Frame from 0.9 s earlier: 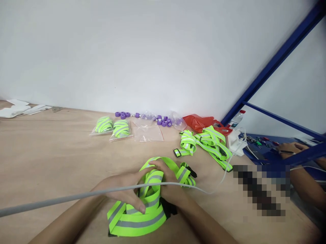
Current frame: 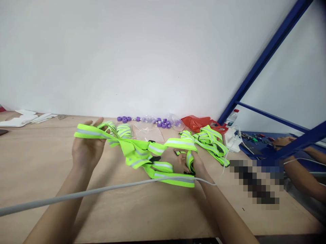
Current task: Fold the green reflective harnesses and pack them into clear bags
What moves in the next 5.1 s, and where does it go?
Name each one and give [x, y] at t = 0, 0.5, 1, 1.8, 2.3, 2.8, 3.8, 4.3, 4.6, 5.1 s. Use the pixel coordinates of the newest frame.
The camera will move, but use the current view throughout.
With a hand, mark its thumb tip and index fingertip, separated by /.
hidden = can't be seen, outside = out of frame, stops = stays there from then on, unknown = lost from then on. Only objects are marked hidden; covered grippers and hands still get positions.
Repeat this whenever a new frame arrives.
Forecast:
green reflective harness: [143, 153] [140, 169] [160, 191] [159, 182] [147, 192] [147, 193] [140, 188] [145, 185] [145, 187] [146, 167]
left hand: [91, 125]/[92, 123] [67, 129]/[70, 118] [129, 172]/[133, 166] [144, 156]/[153, 156] [128, 183]/[136, 168] [129, 193]/[136, 179] [122, 216]/[134, 196] [133, 194]/[138, 192] [137, 161]/[139, 161] [139, 136]/[143, 127]
right hand: [188, 148]/[177, 155] [193, 155]/[197, 168] [193, 153]/[190, 152] [189, 147]/[185, 143] [190, 142]/[193, 140] [206, 142]/[200, 144] [187, 160]/[185, 157] stops

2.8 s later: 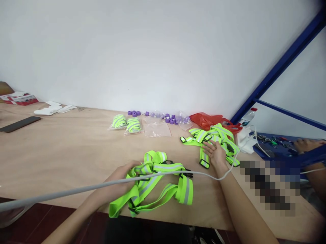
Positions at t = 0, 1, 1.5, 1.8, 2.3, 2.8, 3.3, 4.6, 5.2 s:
green reflective harness: [153, 180] [146, 176] [151, 173] [151, 172] [154, 154] [164, 151] [151, 164] [154, 168] [133, 160]
left hand: [137, 177]/[143, 167] [130, 197]/[141, 181] [140, 179]/[145, 178] [145, 149]/[147, 149] [149, 125]/[153, 118] [174, 125]/[178, 113] [140, 138]/[138, 141] [167, 137]/[163, 139] [98, 86]/[108, 88]
right hand: [214, 139]/[208, 142] [193, 155]/[192, 153] [193, 157]/[191, 154] [193, 157]/[191, 154] [194, 156]/[191, 154] [193, 156]/[190, 154] [194, 157]/[190, 154] [175, 162]/[173, 153] [171, 165]/[171, 165]

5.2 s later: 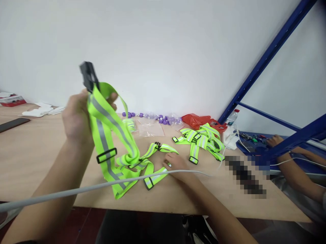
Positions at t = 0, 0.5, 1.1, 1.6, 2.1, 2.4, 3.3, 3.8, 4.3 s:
green reflective harness: [127, 156] [130, 160] [129, 168] [143, 155] [150, 155] [153, 155] [152, 157] [154, 152] [157, 151]
left hand: [98, 88]/[106, 90] [41, 98]/[54, 112] [104, 164]/[104, 170] [112, 207]/[121, 208] [102, 185]/[105, 188] [112, 174]/[112, 179] [117, 179]/[124, 173] [118, 178]/[124, 167] [145, 150]/[147, 138]
right hand: [164, 162]/[164, 162] [187, 158]/[185, 150] [139, 167]/[135, 153] [159, 129]/[155, 123] [174, 140]/[172, 135] [182, 144]/[180, 144] [176, 151]/[179, 152] [216, 127]/[219, 129] [209, 132]/[211, 130]

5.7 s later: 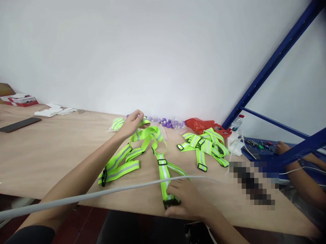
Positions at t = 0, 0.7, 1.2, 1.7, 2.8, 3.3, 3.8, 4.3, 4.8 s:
green reflective harness: [150, 150] [155, 151] [160, 148] [166, 139] [167, 141] [166, 137] [165, 132] [165, 131] [168, 131]
left hand: [146, 113]/[143, 118] [149, 115]/[150, 108] [163, 125]/[157, 103] [171, 112]/[165, 90] [164, 116]/[165, 113] [162, 114]/[162, 109] [152, 107]/[151, 98] [160, 121]/[163, 100] [163, 120]/[166, 116]
right hand: [164, 205]/[170, 196] [164, 142]/[164, 143] [167, 140]/[177, 128] [173, 128]/[171, 126] [175, 114]/[173, 121] [180, 110]/[177, 118] [183, 111]/[178, 112] [169, 119]/[181, 98] [173, 117]/[184, 101]

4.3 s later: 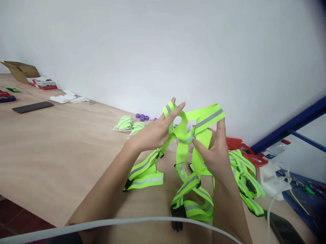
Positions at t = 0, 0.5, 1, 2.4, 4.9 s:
green reflective harness: [181, 152] [186, 153] [187, 158] [186, 162] [197, 179]
left hand: [176, 136]/[187, 108] [181, 135]/[185, 130] [188, 143]/[182, 146] [182, 164]/[178, 166] unknown
right hand: [191, 137]/[214, 109] [198, 135]/[217, 114] [199, 132]/[198, 127] [236, 128]/[230, 117] outside

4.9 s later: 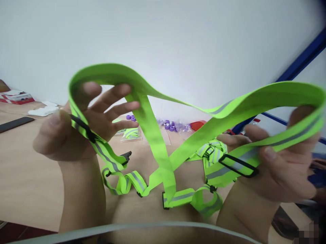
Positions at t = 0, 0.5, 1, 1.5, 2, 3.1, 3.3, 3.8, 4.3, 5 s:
green reflective harness: [166, 159] [158, 226] hidden hidden outside [155, 193] [157, 193] [155, 189] [156, 196] [155, 214]
right hand: [258, 147]/[294, 119] [254, 162]/[220, 136] unknown

